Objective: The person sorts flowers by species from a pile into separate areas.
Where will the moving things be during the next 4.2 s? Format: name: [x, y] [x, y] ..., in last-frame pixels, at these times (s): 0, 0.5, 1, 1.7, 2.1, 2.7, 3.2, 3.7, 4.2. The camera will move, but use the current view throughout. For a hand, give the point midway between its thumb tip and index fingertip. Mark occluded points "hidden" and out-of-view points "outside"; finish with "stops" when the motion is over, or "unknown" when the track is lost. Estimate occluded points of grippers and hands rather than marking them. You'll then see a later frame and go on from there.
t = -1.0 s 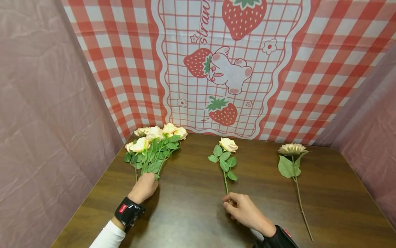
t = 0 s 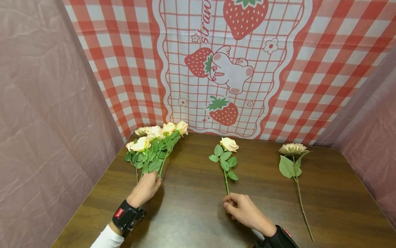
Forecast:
peach rose with leafy stem: [169, 149] [169, 147] [170, 141] [184, 137] [197, 139] [222, 150] [234, 153] [247, 157] [244, 161]
left hand: [163, 180] [164, 179] [167, 178] [181, 177] [194, 183] [214, 197] [221, 202] [212, 196] [199, 193]
right hand: [226, 203] [226, 203] [225, 203] [221, 200] [216, 195] [216, 190] [221, 188] [231, 189] [239, 193]

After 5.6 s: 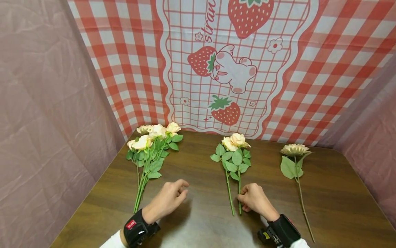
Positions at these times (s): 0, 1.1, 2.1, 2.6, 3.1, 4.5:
left hand: [192, 188] [150, 173] [144, 187] [145, 184] [144, 186] [143, 191]

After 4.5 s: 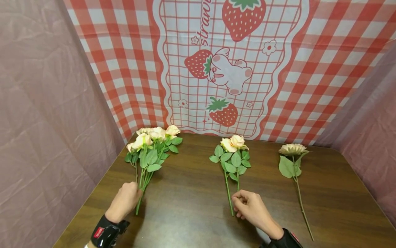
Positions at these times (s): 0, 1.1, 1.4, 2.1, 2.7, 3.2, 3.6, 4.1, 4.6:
wide cream-yellow rose: [143, 165] [184, 146] [202, 151] [222, 157] [230, 162] [230, 161] [237, 162] [234, 166] [236, 167]
left hand: [142, 192] [186, 180] [201, 187] [216, 196] [221, 200] [221, 206] [203, 202] [188, 198] [184, 196]

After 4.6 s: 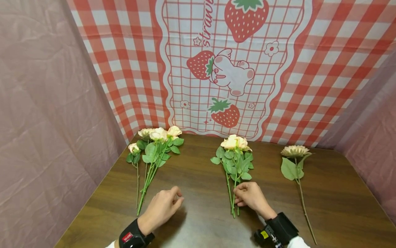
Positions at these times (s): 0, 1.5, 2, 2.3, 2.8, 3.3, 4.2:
pale ivory long-stemmed rose: [153, 163] [153, 163] [154, 162] [154, 162] [155, 160] [153, 156] [163, 153]
left hand: [186, 197] [149, 186] [147, 189] [146, 188] [145, 185] [149, 182] [160, 179]
right hand: [237, 191] [238, 195] [238, 197] [237, 198] [236, 198] [235, 198] [233, 198]

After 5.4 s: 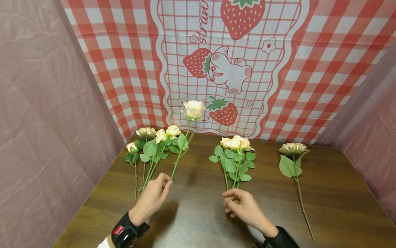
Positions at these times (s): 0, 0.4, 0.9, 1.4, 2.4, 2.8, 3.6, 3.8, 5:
pale ivory long-stemmed rose: [180, 154] [187, 157] [202, 165] [216, 169] [228, 174] [233, 173] [230, 171] [228, 172] [225, 173]
left hand: [175, 182] [183, 184] [197, 190] [209, 198] [222, 205] [207, 202] [187, 194] [184, 193] [164, 184]
right hand: [227, 197] [226, 197] [224, 198] [220, 197] [222, 200] [228, 193] [232, 188] stops

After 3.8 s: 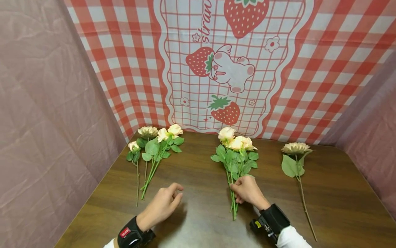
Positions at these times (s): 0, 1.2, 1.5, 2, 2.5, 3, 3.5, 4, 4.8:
pale ivory long-stemmed rose: [231, 171] [228, 172] [226, 173] [226, 174] [225, 176] stops
left hand: [187, 192] [166, 183] [160, 181] [154, 183] [153, 182] [153, 177] stops

